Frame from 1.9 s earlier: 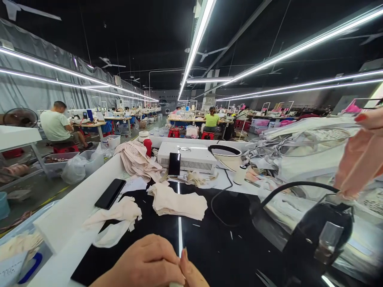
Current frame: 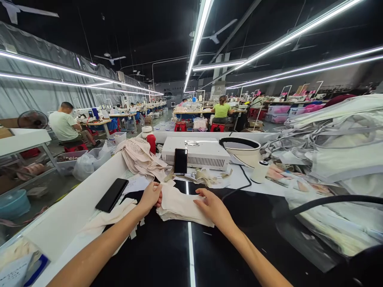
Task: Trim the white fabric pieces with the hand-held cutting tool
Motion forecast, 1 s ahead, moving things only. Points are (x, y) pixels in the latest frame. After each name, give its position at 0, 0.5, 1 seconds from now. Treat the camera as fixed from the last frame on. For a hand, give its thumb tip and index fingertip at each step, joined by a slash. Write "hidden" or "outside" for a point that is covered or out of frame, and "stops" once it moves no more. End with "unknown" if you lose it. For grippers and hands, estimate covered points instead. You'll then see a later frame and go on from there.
right hand: (196, 199)/(194, 193) (185, 208)/(180, 197) (184, 225)/(180, 207)

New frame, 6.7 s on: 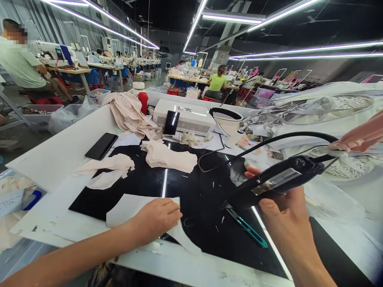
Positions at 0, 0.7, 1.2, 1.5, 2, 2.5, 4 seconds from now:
black hand-held cutting tool: hidden (235, 172) (229, 169) (231, 169) (229, 170) (229, 169) (224, 169)
left hand: (174, 215)/(179, 218) (181, 219)/(182, 222) (183, 220)/(183, 221) (182, 220)/(183, 223) (182, 219)/(181, 222) (180, 219)/(181, 223) (178, 219)/(183, 219)

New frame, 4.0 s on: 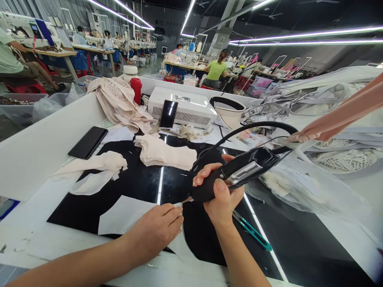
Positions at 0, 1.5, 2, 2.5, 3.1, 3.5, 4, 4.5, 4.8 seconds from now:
black hand-held cutting tool: (235, 173) (236, 174) (231, 174) (237, 176) (285, 218) (280, 219) (271, 217) (277, 223) (281, 227)
white fabric piece with pointed tail: (142, 219) (142, 219) (141, 220) (138, 219) (135, 208) stops
left hand: (176, 221)/(181, 220) (177, 221)/(180, 218) (178, 220)/(181, 216) (177, 216)/(179, 214) (185, 242)/(187, 234) (184, 242)/(183, 232) (184, 241)/(183, 231) (183, 238)/(182, 231) (182, 238)/(183, 235)
right hand: (214, 177)/(223, 157) (211, 176)/(222, 159) (208, 176)/(217, 162) (212, 176)/(224, 160) (250, 215)/(259, 190) (243, 216)/(256, 191) (235, 212)/(251, 191) (238, 220)/(253, 197) (240, 223)/(256, 199)

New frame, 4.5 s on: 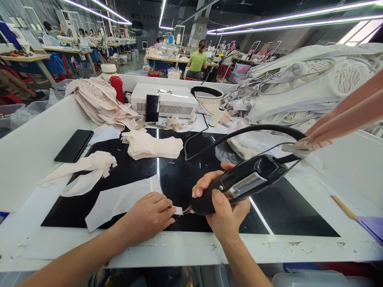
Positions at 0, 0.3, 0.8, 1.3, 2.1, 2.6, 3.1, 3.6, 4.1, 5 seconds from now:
black hand-held cutting tool: (238, 183) (241, 185) (241, 183) (223, 173) (224, 172) (223, 173) (234, 178) (231, 182) (235, 184) (219, 161)
white fabric piece with pointed tail: (129, 199) (128, 199) (128, 199) (129, 199) (129, 199) (129, 199) (128, 199) (128, 199) (128, 199) (143, 213)
left hand: (175, 217)/(175, 211) (174, 217)/(175, 215) (169, 211)/(168, 212) (170, 210)/(165, 214) (170, 209)/(166, 213) (170, 209)/(167, 213) (169, 210)/(168, 213) (168, 210)/(167, 213) (166, 205)/(169, 206) (160, 195)/(167, 187)
right hand: (211, 187)/(222, 167) (212, 189)/(224, 168) (214, 187)/(224, 166) (196, 174)/(208, 158) (200, 176)/(212, 158) (198, 175)/(211, 159) (206, 179)/(218, 162) (202, 183)/(214, 165) (207, 183)/(221, 167) (197, 164)/(205, 161)

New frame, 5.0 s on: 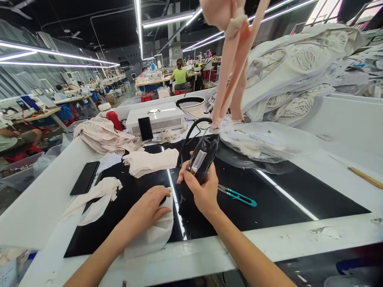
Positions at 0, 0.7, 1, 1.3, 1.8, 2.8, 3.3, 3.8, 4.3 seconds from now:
black hand-held cutting tool: (200, 162) (186, 160) (185, 162) (184, 164) (187, 168) (189, 175) (202, 185) (200, 183) (173, 164)
left hand: (167, 209)/(171, 198) (163, 215)/(165, 205) (164, 216)/(166, 205) (165, 217)/(168, 203) (165, 217)/(170, 201) (148, 209)/(159, 207) (149, 210)/(161, 209) (150, 212)/(160, 210) (151, 212)/(161, 212)
right hand: (181, 169)/(190, 165) (169, 168)/(176, 163) (168, 171)/(175, 166) (168, 175)/(175, 168) (168, 181)/(176, 171) (170, 185)/(178, 167) (182, 193)/(187, 173) (181, 192)/(187, 173) (158, 169)/(168, 158)

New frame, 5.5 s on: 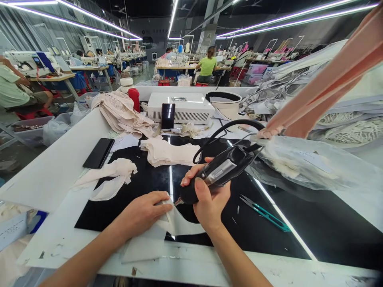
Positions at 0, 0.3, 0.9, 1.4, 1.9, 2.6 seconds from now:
black hand-held cutting tool: (217, 173) (219, 174) (234, 185) (219, 178) (226, 185) (265, 204)
left hand: (160, 208)/(171, 208) (161, 206)/(171, 207) (171, 217)/(176, 217) (168, 218)/(175, 219) (167, 220)/(175, 220) (182, 230)/(186, 228)
right hand: (193, 175)/(206, 162) (196, 174)/(208, 162) (208, 186)/(221, 173) (194, 181)/(206, 176) (199, 186)/(213, 180) (229, 203)/(243, 187)

